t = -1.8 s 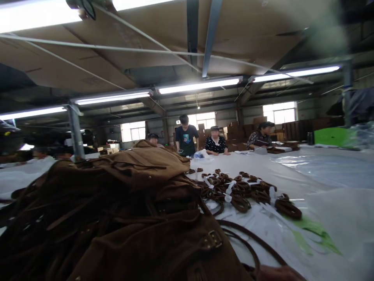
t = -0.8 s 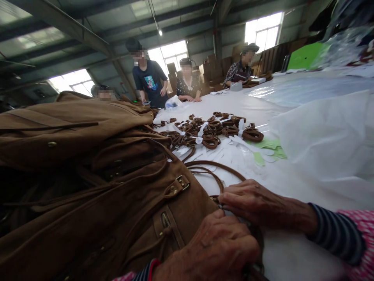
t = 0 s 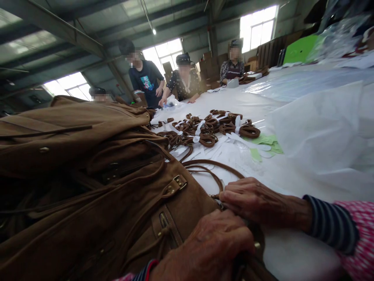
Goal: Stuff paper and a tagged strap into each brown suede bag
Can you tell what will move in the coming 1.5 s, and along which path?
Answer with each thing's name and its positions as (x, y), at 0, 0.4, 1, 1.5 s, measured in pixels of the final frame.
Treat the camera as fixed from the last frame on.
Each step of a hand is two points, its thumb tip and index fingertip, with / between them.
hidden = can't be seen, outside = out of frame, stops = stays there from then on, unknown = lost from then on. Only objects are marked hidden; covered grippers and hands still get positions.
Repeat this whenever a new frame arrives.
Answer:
brown suede bag: (164, 230) (172, 242) (176, 243) (180, 250)
left hand: (246, 250)/(253, 262) (221, 201)/(216, 208) (218, 204)/(215, 207) (213, 203)/(217, 204)
right hand: (227, 204)/(234, 212) (230, 208)/(232, 214) (230, 214)/(228, 217) (222, 202)/(220, 203)

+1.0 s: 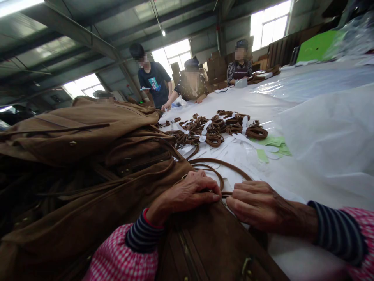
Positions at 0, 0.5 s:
brown suede bag: (181, 234) (185, 242)
right hand: (233, 209)/(231, 213) (226, 199)/(224, 200)

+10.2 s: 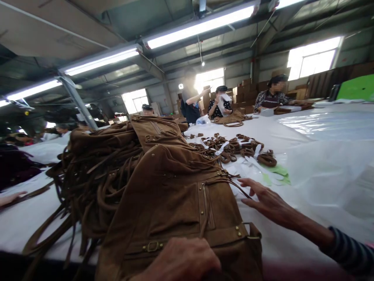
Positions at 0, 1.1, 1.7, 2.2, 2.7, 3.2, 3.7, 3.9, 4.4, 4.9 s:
brown suede bag: hidden (186, 200) (183, 199) (190, 205) (183, 204) (179, 214) (170, 227) (168, 224) (194, 197) (188, 185)
right hand: (245, 198)/(238, 183) (208, 191)/(205, 179) (213, 199)/(204, 186) (220, 211)/(208, 199) (221, 206)/(222, 213) (221, 193)/(217, 193) (218, 186)/(216, 180) (212, 201)/(206, 198) (229, 203)/(226, 190) (224, 199)/(221, 198)

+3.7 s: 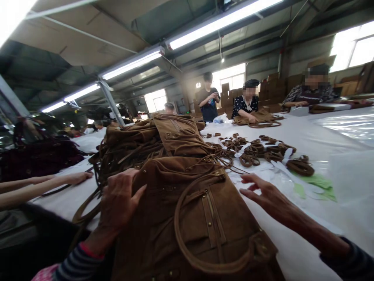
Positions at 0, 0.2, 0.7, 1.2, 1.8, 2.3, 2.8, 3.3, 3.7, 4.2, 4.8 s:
brown suede bag: (187, 222) (185, 220) (212, 197) (205, 184) (205, 187) (206, 189) (215, 186) (213, 196) (207, 199) (204, 196) (198, 195)
left hand: (146, 183)/(141, 173) (150, 181)/(142, 176) (200, 159)/(203, 154) (250, 167)/(242, 160) (239, 150)/(238, 152) (231, 140)/(229, 143) (239, 149)/(234, 153) (253, 192)/(262, 194) (240, 193)/(243, 195) (211, 178)/(213, 184) (229, 209)/(229, 198)
right hand: (239, 189)/(236, 182) (231, 204)/(224, 200) (250, 209)/(247, 194) (244, 204)/(241, 202) (250, 171)/(249, 170) (237, 156)/(238, 160) (281, 233)/(278, 231) (282, 238)/(274, 234) (269, 202)/(262, 203) (247, 194)/(259, 207) (231, 191)/(230, 190)

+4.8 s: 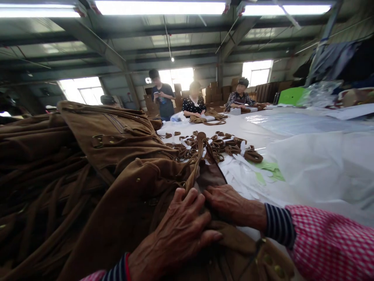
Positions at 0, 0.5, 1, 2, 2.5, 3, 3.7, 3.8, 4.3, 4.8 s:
brown suede bag: (167, 230) (179, 210) (171, 223) (170, 238) (175, 215) (171, 216) (173, 217) (171, 217) (167, 235) (165, 235)
left hand: (215, 238)/(210, 219) (206, 216)/(206, 213) (208, 217)/(203, 222) (194, 231)/(207, 214) (183, 214)/(205, 204) (191, 214)/(210, 207) (188, 217)/(207, 211) (188, 218)/(208, 211) (186, 217)/(205, 212) (184, 224)/(197, 227)
right hand: (208, 203)/(206, 202) (206, 198)/(204, 196) (202, 198)/(200, 198) (219, 214)/(218, 217) (211, 210)/(213, 215) (246, 190)/(244, 194) (274, 187)/(275, 192) (272, 187)/(273, 192) (259, 189)/(264, 195) (207, 200)/(213, 202)

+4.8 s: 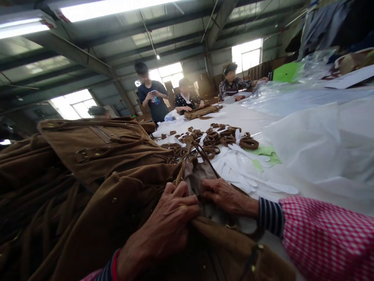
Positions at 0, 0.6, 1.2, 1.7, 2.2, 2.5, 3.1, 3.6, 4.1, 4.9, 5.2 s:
brown suede bag: (164, 238) (163, 237) (164, 223) (166, 220) (164, 219) (163, 230) (160, 234) (162, 231) (161, 233) (165, 225) (161, 218)
small green paper slip: hidden hidden hidden (257, 163) (256, 160) (226, 176) (198, 201) hidden hidden hidden hidden
left hand: (182, 224)/(195, 225) (184, 223)/(199, 224) (186, 219)/(201, 221) (185, 225)/(199, 214) (187, 223)/(201, 216) (196, 220)/(203, 218) (193, 223)/(199, 219) (201, 221)/(198, 219) (191, 229)/(199, 233) (193, 190)/(187, 198) (186, 197)/(189, 192)
right hand: (205, 195)/(211, 198) (206, 195)/(207, 196) (220, 198)/(216, 197) (262, 161)/(258, 161) (260, 159)/(266, 163) (233, 171)/(243, 177) (202, 209)/(212, 202) (203, 206)/(203, 211) (216, 208)/(210, 211) (212, 213)/(206, 210) (197, 193)/(194, 193)

